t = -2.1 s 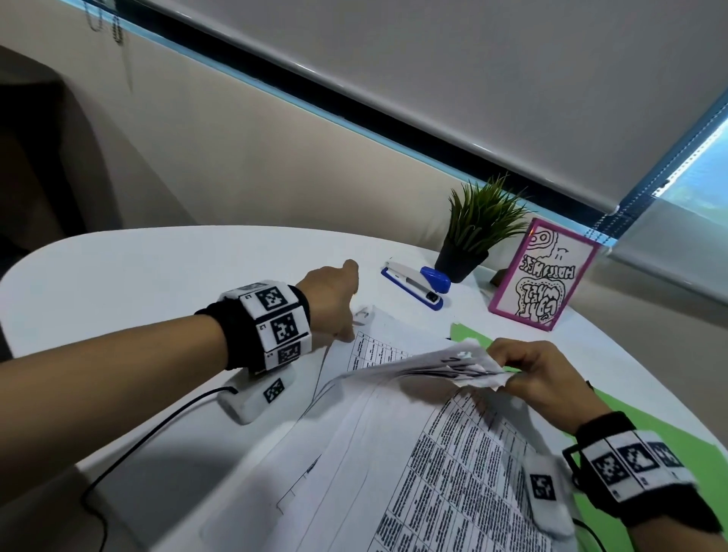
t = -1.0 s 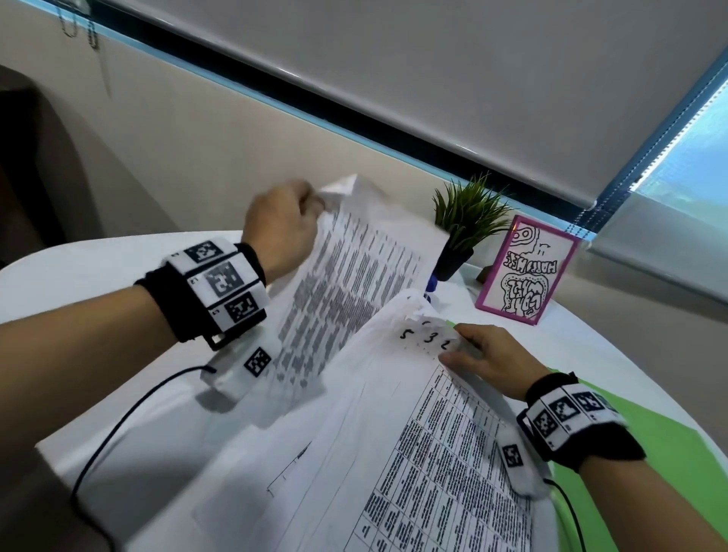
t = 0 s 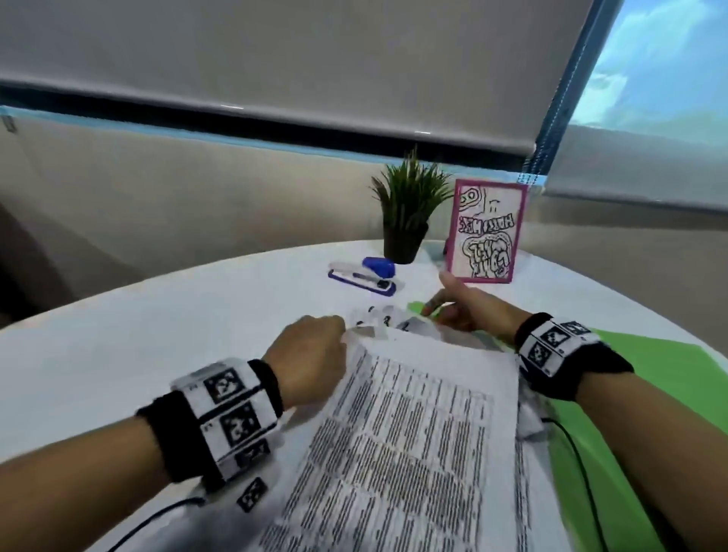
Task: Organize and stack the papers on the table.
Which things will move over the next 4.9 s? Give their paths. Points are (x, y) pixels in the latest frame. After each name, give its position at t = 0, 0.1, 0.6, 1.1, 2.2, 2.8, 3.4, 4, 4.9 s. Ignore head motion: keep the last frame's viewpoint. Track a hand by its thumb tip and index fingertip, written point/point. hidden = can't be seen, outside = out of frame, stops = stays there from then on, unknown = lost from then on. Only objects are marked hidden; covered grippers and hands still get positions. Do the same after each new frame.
stack of printed papers: (427, 444) (421, 440) (399, 443) (410, 444) (407, 417) (401, 416) (404, 423) stops
printed sheet with table: (392, 455) (410, 462) (404, 449) hidden hidden hidden hidden hidden hidden
left hand: (340, 335)/(333, 350) (349, 349)/(348, 358) (355, 371)/(333, 373) (341, 376)/(330, 382) (360, 329)/(362, 321) (372, 325)/(370, 319) (371, 353)/(365, 329) (392, 309)/(366, 316) (377, 316)/(369, 306)
right hand: (435, 272)/(423, 321) (435, 266)/(418, 320) (427, 345)/(440, 330) (398, 349)/(397, 310) (427, 352)/(411, 331) (437, 351)/(421, 340) (425, 361)/(398, 316) (438, 360)/(423, 349) (429, 366)/(435, 354)

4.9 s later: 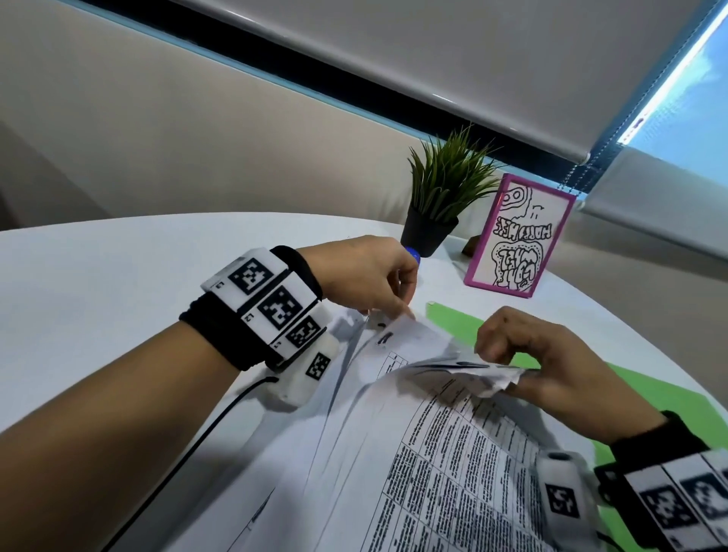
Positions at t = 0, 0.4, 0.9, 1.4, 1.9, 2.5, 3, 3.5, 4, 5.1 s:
stack of printed papers: (438, 455) (439, 464) (435, 458) (427, 463) (429, 481) (432, 477) (429, 473) (426, 472) stops
printed sheet numbered 15: hidden hidden (301, 355) (296, 354) (312, 356) (331, 338) (315, 306) (297, 316) (279, 340) (283, 347)
left hand: (413, 314)/(405, 300) (428, 337)/(406, 334) (314, 308)/(315, 302) (326, 311)/(325, 293) (355, 295)/(321, 284) (404, 245)/(359, 258) (364, 183)/(326, 206) (294, 251)/(254, 277) (282, 290)/(229, 274) (292, 315)/(247, 302)
right hand: (480, 389)/(488, 375) (483, 402)/(494, 398) (496, 390)/(486, 340) (491, 403)/(494, 396) (494, 405)/(503, 407) (493, 402)/(490, 407) (482, 401)/(485, 407) (476, 402)/(478, 403) stops

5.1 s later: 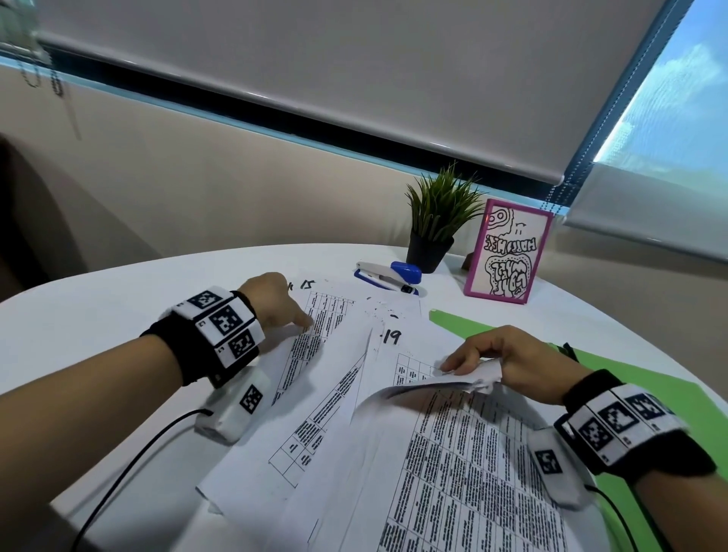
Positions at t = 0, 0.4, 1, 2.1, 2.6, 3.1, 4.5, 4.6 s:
stack of printed papers: (427, 444) (433, 445) (439, 462) (441, 462) (436, 451) (421, 436) (454, 471) (465, 472)
printed sheet numbered 15: (313, 339) (319, 319) (391, 173) (383, 343) (383, 343) (383, 343) (468, 365) (476, 350)
printed sheet numbered 16: (289, 290) (289, 290) (289, 290) (299, 355) (314, 333) (298, 287) (418, 304) (436, 298)
left hand: (317, 322)/(283, 312) (307, 307)/(305, 306) (323, 131)/(321, 143) (304, 314)/(271, 312) (318, 306)/(314, 312) (294, 259)/(275, 252) (397, 309)/(390, 314) (411, 333)/(394, 340)
right hand: (466, 384)/(465, 383) (466, 384)/(467, 385) (477, 378)/(476, 380) (477, 360)/(485, 364) (456, 360)/(441, 328) (434, 354)/(432, 317) (544, 389)/(541, 375) (542, 383)/(542, 371)

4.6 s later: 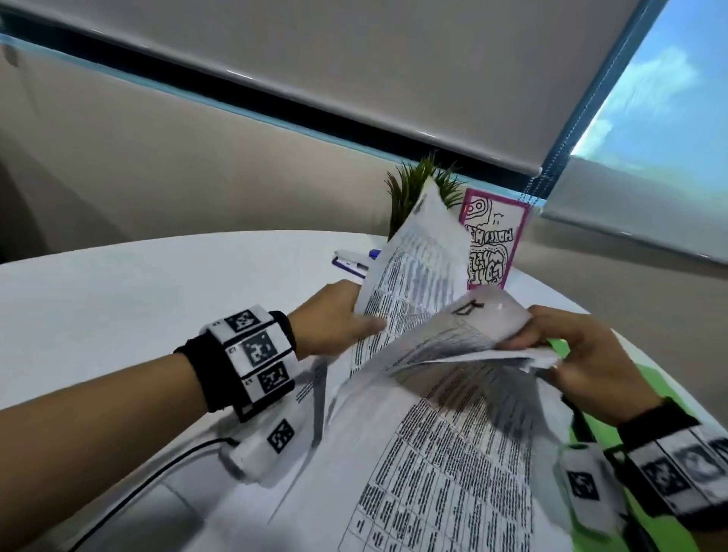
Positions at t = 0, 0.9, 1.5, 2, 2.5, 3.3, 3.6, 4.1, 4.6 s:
stack of printed papers: (432, 455) (432, 434) (431, 426) (429, 424) (414, 424) (406, 422) (408, 424) (391, 427) (392, 428)
printed sheet numbered 15: (444, 336) (414, 319) hidden hidden hidden hidden hidden hidden hidden
printed sheet numbered 16: (409, 285) (391, 308) hidden hidden hidden hidden hidden hidden hidden
left hand: (385, 320)/(368, 327) (408, 290)/(395, 315) (395, 388)/(360, 375) (383, 356)/(356, 371) (347, 345)/(341, 341) (331, 331)/(304, 330) (356, 295)/(344, 361) (319, 300)/(323, 295) (345, 272)/(321, 275)
right hand: (509, 368)/(510, 357) (475, 349)/(477, 334) (451, 352)/(439, 303) (439, 340)/(432, 318) (435, 345)/(423, 327) (440, 341)/(427, 320) (445, 325)/(425, 300) (450, 326)/(458, 332) (453, 340)/(445, 339)

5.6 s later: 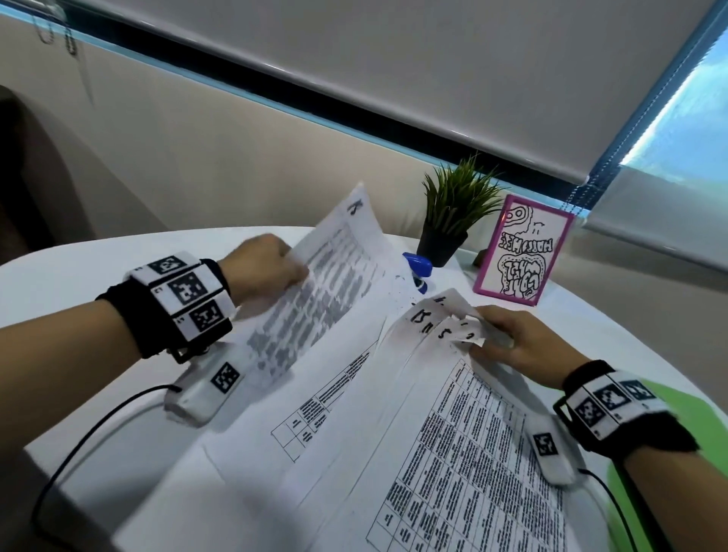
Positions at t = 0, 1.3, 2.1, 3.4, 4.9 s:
stack of printed papers: (421, 444) (416, 444) (453, 477) (453, 475) (434, 446)
printed sheet numbered 16: hidden (419, 315) (484, 370) (492, 354) hidden
printed sheet numbered 18: (318, 290) (328, 133) (414, 204) (435, 296) hidden
left hand: (305, 267)/(293, 281) (278, 75)/(282, 100) (364, 183)/(354, 178) (349, 281)/(362, 277) (394, 316)/(378, 331)
right hand: (466, 347)/(456, 317) (468, 367)/(465, 347) (552, 400)/(566, 393) (551, 384)/(561, 378) (471, 346)/(468, 320)

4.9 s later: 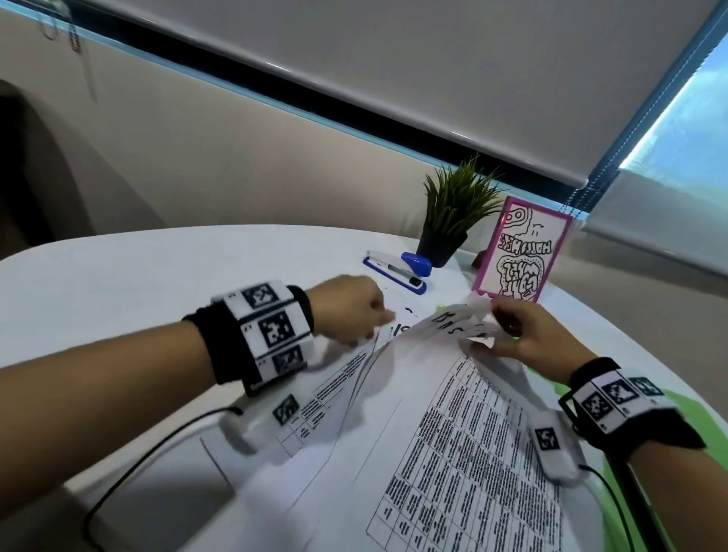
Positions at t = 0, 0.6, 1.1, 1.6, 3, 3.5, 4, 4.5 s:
printed sheet numbered 14: hidden (326, 331) (329, 322) (366, 275) (316, 313) (361, 140) (364, 167) (371, 165)
left hand: (393, 314)/(378, 330) (338, 313)/(338, 286) (353, 288)/(337, 292) (364, 215)/(359, 233) (305, 283)/(290, 283) (304, 85)/(313, 106) (316, 123)/(325, 138) (318, 125)/(319, 150)
right hand: (470, 346)/(467, 319) (469, 342)/(477, 293) (478, 348)/(489, 345) (486, 355)/(497, 352) (470, 344)/(476, 314) (467, 341)/(477, 316) (457, 339)/(415, 303) (471, 348)/(459, 333)

